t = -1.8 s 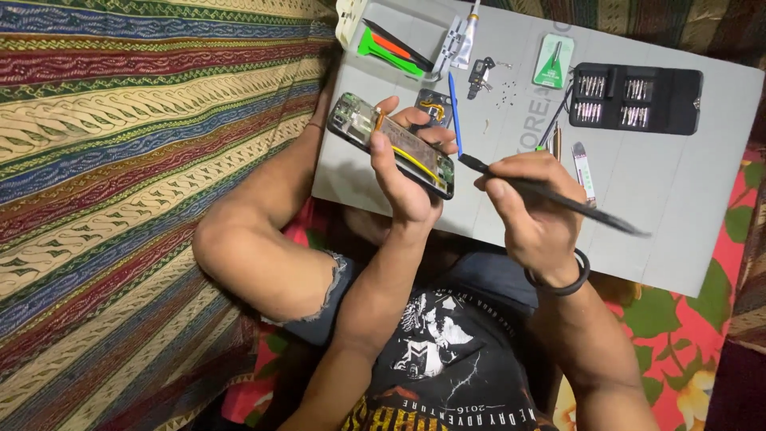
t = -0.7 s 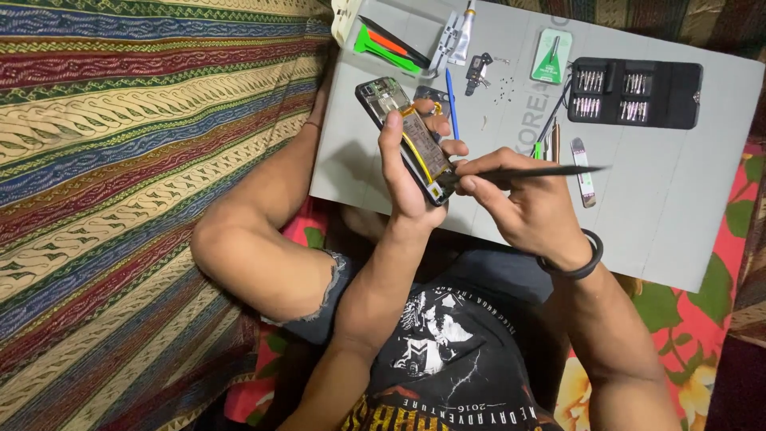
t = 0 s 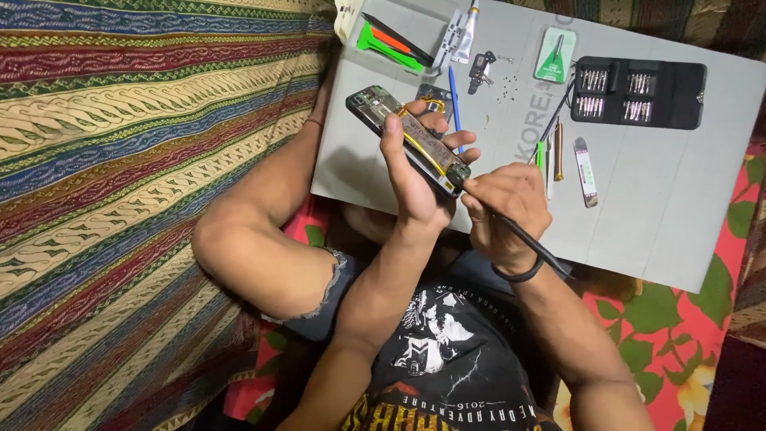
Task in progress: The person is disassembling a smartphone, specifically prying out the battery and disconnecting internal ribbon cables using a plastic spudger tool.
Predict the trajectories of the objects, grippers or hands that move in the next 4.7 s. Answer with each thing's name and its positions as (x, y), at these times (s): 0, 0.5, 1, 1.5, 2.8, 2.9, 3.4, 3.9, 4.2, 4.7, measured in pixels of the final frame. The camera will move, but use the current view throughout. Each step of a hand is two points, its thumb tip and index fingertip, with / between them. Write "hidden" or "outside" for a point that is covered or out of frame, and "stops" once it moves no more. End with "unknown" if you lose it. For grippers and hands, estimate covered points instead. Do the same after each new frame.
black plastic spudger: (517, 231) (556, 194) (543, 192) (532, 208) (519, 238) (519, 239) (535, 203) (558, 188) (559, 186) (536, 177)
left hand: (383, 117)/(416, 106) (372, 116)/(411, 109) (379, 115)/(419, 107) (387, 119)/(416, 108) (400, 130)/(418, 108) (399, 130)/(416, 106) (377, 121)/(409, 105) (380, 114)/(434, 102) (393, 114)/(451, 98) (400, 124)/(450, 94)
right hand: (462, 193)/(461, 179) (497, 177)/(493, 170) (479, 179)/(478, 174) (466, 184)/(462, 179) (468, 202)/(464, 185) (470, 203)/(467, 185) (472, 186)/(474, 178) (512, 178)/(505, 173) (506, 178)/(499, 176) (491, 173)/(479, 173)

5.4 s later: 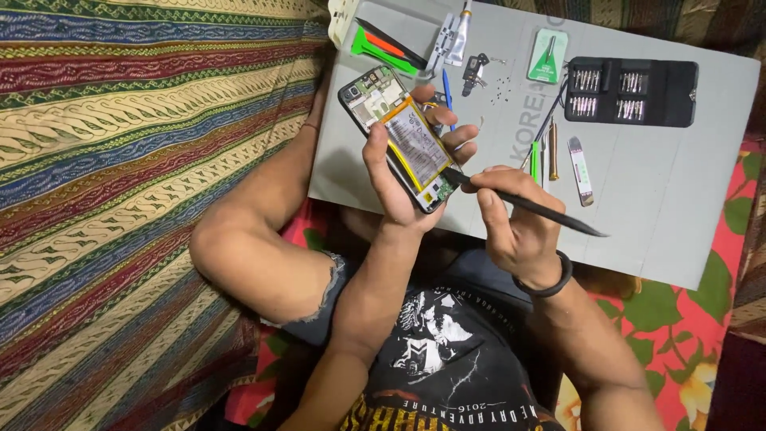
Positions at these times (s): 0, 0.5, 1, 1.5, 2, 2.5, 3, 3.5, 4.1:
opened smartphone with yellow-edged battery: (402, 139) (394, 139) (399, 138) (407, 139) (395, 143) (404, 133) (438, 136) stops
black plastic spudger: (524, 204) (511, 209) (540, 170) (521, 168) (514, 216) (562, 195) (575, 175) (563, 179) (568, 172)
left hand: (366, 126)/(421, 91) (356, 132)/(408, 94) (381, 137)/(432, 86) (395, 147)/(437, 90) (374, 151)/(422, 91) (381, 127)/(434, 79) (387, 118)/(467, 100) (435, 152)/(478, 112) (417, 136)/(468, 110)
right hand: (483, 188)/(474, 180) (479, 192)/(466, 183) (493, 169)/(482, 168) (477, 170)/(463, 168) (487, 201)/(468, 185) (529, 184)/(520, 171) (543, 160)/(539, 149) (531, 163)/(525, 152) (547, 162)/(518, 168)

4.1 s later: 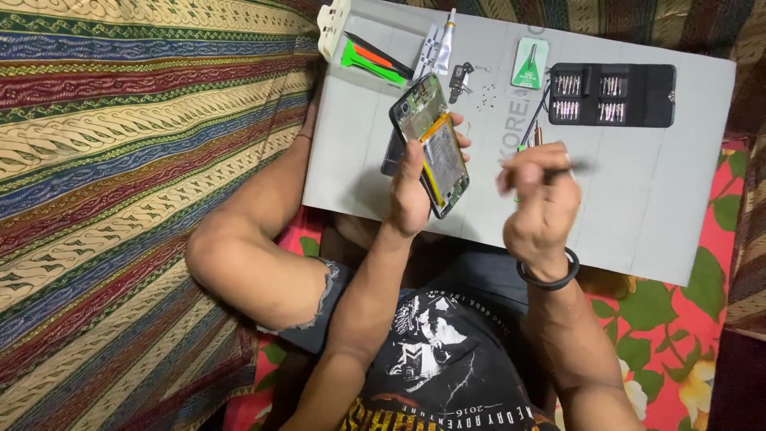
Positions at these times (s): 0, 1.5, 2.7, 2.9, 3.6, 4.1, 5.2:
opened smartphone with yellow-edged battery: (431, 144) (429, 129) (448, 138) stops
black plastic spudger: (553, 172) (456, 156) (484, 152) (487, 151) (465, 162) (465, 160) (478, 143)
left hand: (405, 141)/(455, 114) (447, 124)/(445, 114) (456, 140)/(453, 110) (471, 146)/(470, 113) (469, 145)/(464, 120) (469, 150)/(464, 122) (467, 152)/(467, 119)
right hand: (532, 163)/(506, 169) (451, 162)/(459, 152) (457, 164)/(466, 147) (463, 157)/(469, 144) (463, 169)/(467, 151) (467, 163)/(468, 147) (473, 155)/(468, 138)

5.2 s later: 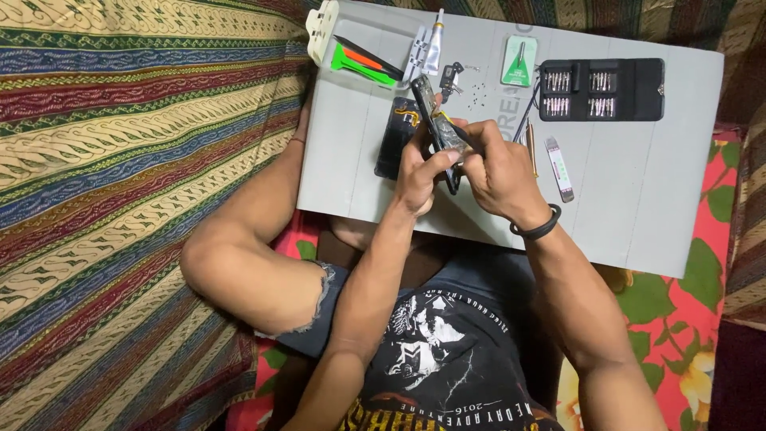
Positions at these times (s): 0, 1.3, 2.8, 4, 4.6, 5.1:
opened smartphone with yellow-edged battery: (438, 134) (430, 138) (425, 146) (425, 151) (417, 151) (416, 151)
black plastic spudger: (470, 140) (469, 137) (446, 153) (451, 154) (442, 164) (439, 172)
left hand: (459, 150)/(459, 117) (404, 126)/(441, 101) (431, 134)/(437, 111) (414, 128)/(419, 95) (413, 132)/(412, 107) (414, 136)/(413, 112)
right hand: (466, 153)/(461, 135) (443, 161)/(454, 139) (447, 158)/(452, 162) (437, 156)/(445, 161) (427, 163)/(425, 158) (433, 156)/(428, 160)

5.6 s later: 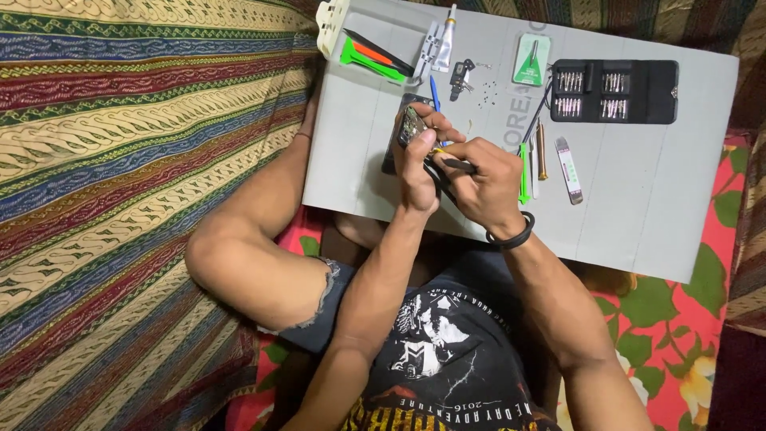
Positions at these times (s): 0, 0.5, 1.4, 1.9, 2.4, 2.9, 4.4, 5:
opened smartphone with yellow-edged battery: (425, 150) (427, 149) (435, 152) (436, 155) (436, 154) (422, 152) (448, 139) (451, 140)
black plastic spudger: (460, 165) (471, 159) (482, 151) (484, 150) (491, 140) (465, 166) (491, 148) (500, 137)
left hand: (426, 131)/(425, 108) (431, 131)/(429, 109) (434, 129)/(430, 107) (434, 130)/(431, 110) (435, 129)/(433, 107) (413, 120)/(412, 95) (475, 155)/(454, 106) (474, 156)/(454, 101)
right hand: (445, 153)/(441, 158) (447, 148)/(445, 155) (449, 148)/(447, 155) (447, 150)/(447, 155) (453, 147)/(453, 152) (440, 166)/(443, 156) (480, 147)/(478, 159) (480, 143)/(488, 162)

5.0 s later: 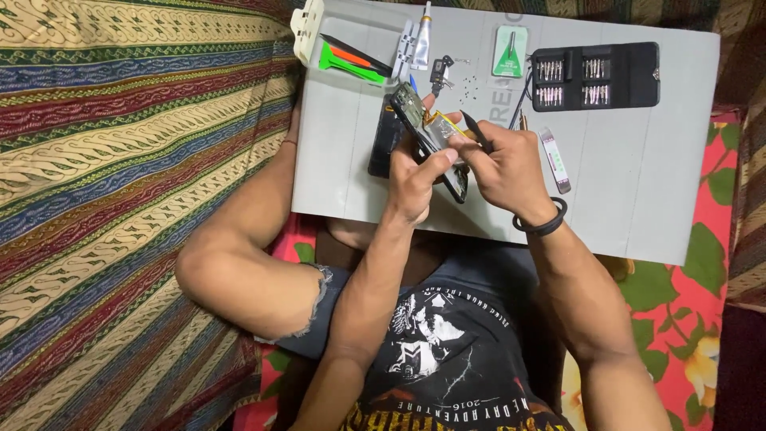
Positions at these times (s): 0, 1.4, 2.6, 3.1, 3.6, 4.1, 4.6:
opened smartphone with yellow-edged battery: (430, 139) (396, 143) (398, 142) (392, 140) (397, 141) stops
black plastic spudger: (478, 133) (510, 176) (487, 179) (508, 181) (502, 188) (490, 177) (480, 173)
left hand: (453, 154)/(431, 100) (401, 143)/(394, 94) (404, 143)/(397, 93) (398, 144)/(387, 90) (415, 151)/(391, 92) (416, 149)/(398, 92) (409, 144)/(397, 91)
right hand: (459, 140)/(468, 159) (498, 162)/(490, 166) (505, 173)/(488, 171) (508, 170)/(497, 172) (496, 176)/(489, 176) (505, 169)/(489, 169) (500, 165)/(481, 163)

